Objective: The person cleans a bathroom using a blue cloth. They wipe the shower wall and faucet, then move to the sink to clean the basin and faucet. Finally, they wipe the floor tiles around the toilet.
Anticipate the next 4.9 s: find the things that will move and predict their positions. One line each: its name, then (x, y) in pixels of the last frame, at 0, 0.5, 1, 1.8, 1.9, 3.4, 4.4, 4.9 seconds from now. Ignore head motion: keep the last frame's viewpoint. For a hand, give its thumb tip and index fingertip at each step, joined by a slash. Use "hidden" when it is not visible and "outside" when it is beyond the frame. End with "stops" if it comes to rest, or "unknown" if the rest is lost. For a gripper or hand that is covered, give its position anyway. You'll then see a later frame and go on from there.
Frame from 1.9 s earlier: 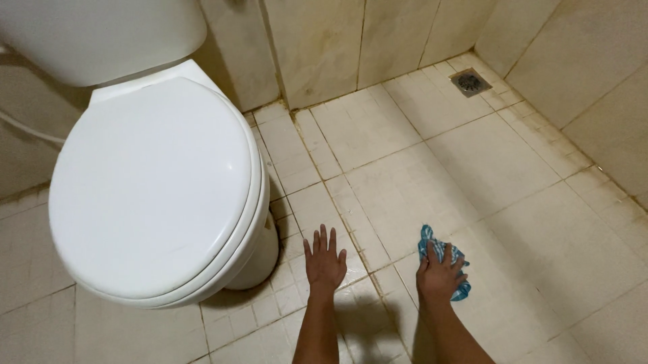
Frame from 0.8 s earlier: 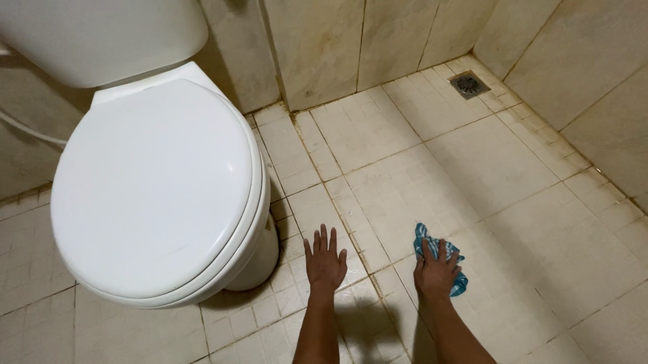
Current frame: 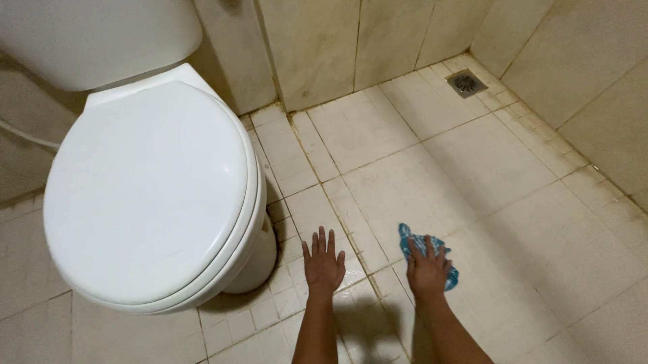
blue patterned cloth: (428, 254) (402, 253) (417, 254) (396, 259) (411, 258) (385, 259) (391, 258) (433, 262)
right hand: (407, 259)/(407, 240) (385, 261)/(384, 243) (399, 260)/(399, 242) (382, 267)/(378, 248) (395, 264)/(392, 246) (371, 269)/(367, 248) (377, 265)/(371, 247) (414, 261)/(419, 244)

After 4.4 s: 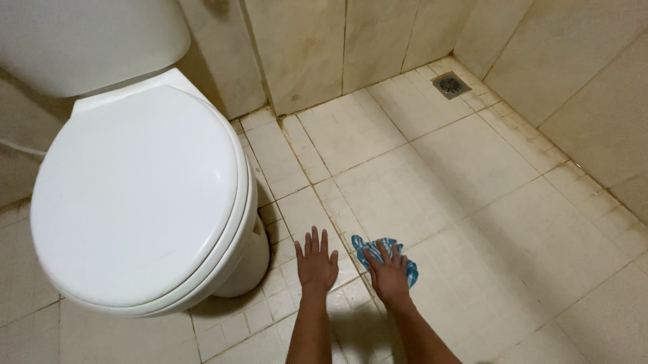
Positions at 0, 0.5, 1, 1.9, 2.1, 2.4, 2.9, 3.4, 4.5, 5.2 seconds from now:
blue patterned cloth: (385, 259) (427, 262) (391, 260) (385, 260) (412, 259) (418, 260) (403, 257) (398, 259) (385, 259) (393, 255)
right hand: (371, 267)/(365, 248) (408, 262)/(412, 245) (377, 268)/(371, 248) (370, 267)/(364, 249) (392, 262)/(392, 245) (400, 261)/(404, 243) (385, 263)/(382, 245) (382, 263)/(383, 245) (371, 266)/(365, 247) (376, 261)/(377, 243)

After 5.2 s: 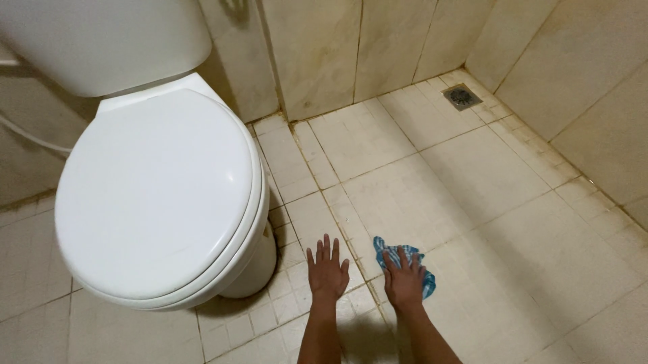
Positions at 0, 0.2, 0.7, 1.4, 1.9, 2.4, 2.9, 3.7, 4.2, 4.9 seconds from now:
blue patterned cloth: (404, 264) (400, 263) (431, 269) (441, 270) (397, 265) (442, 274) (392, 266) (398, 264) (443, 271) (417, 260)
right hand: (387, 270)/(388, 251) (385, 272)/(381, 252) (411, 270)/(416, 251) (418, 269)/(422, 250) (381, 271)/(380, 252) (420, 271)/(427, 254) (377, 273)/(373, 254) (381, 269)/(381, 251) (420, 269)/(427, 251) (397, 265)/(397, 247)

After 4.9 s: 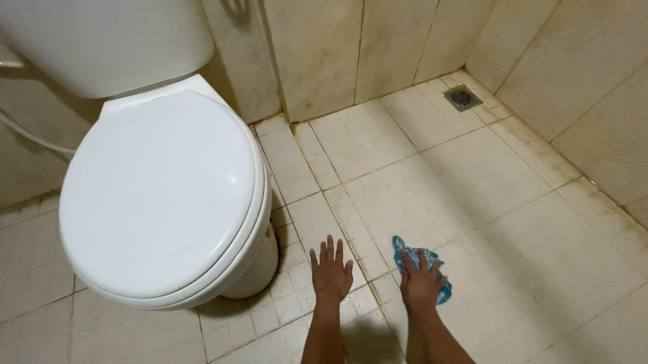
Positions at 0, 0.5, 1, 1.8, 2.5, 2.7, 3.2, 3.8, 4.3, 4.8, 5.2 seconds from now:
blue patterned cloth: (421, 267) (424, 271) (421, 269) (394, 272) (411, 269) (396, 269) (426, 273) (409, 270) (416, 270) stops
right hand: (401, 271)/(401, 253) (406, 272)/(411, 254) (402, 272)/(402, 253) (378, 277)/(375, 258) (393, 272)/(396, 253) (380, 275)/(378, 256) (405, 273)/(410, 256) (391, 275)/(390, 255) (395, 272)/(401, 254) (394, 274)/(395, 254) (397, 273)/(401, 254)

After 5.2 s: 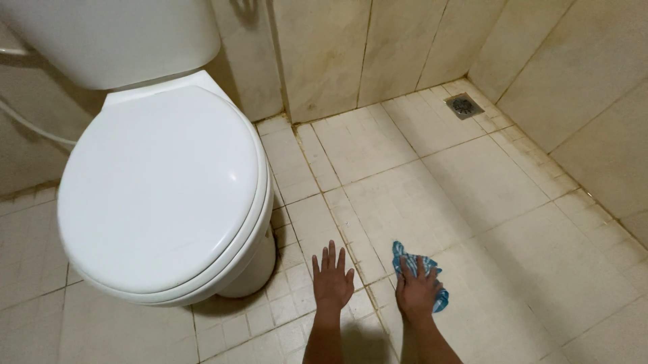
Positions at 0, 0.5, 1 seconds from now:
right hand: (400, 276)/(405, 257) (391, 278)/(392, 257) (399, 274)/(404, 257)

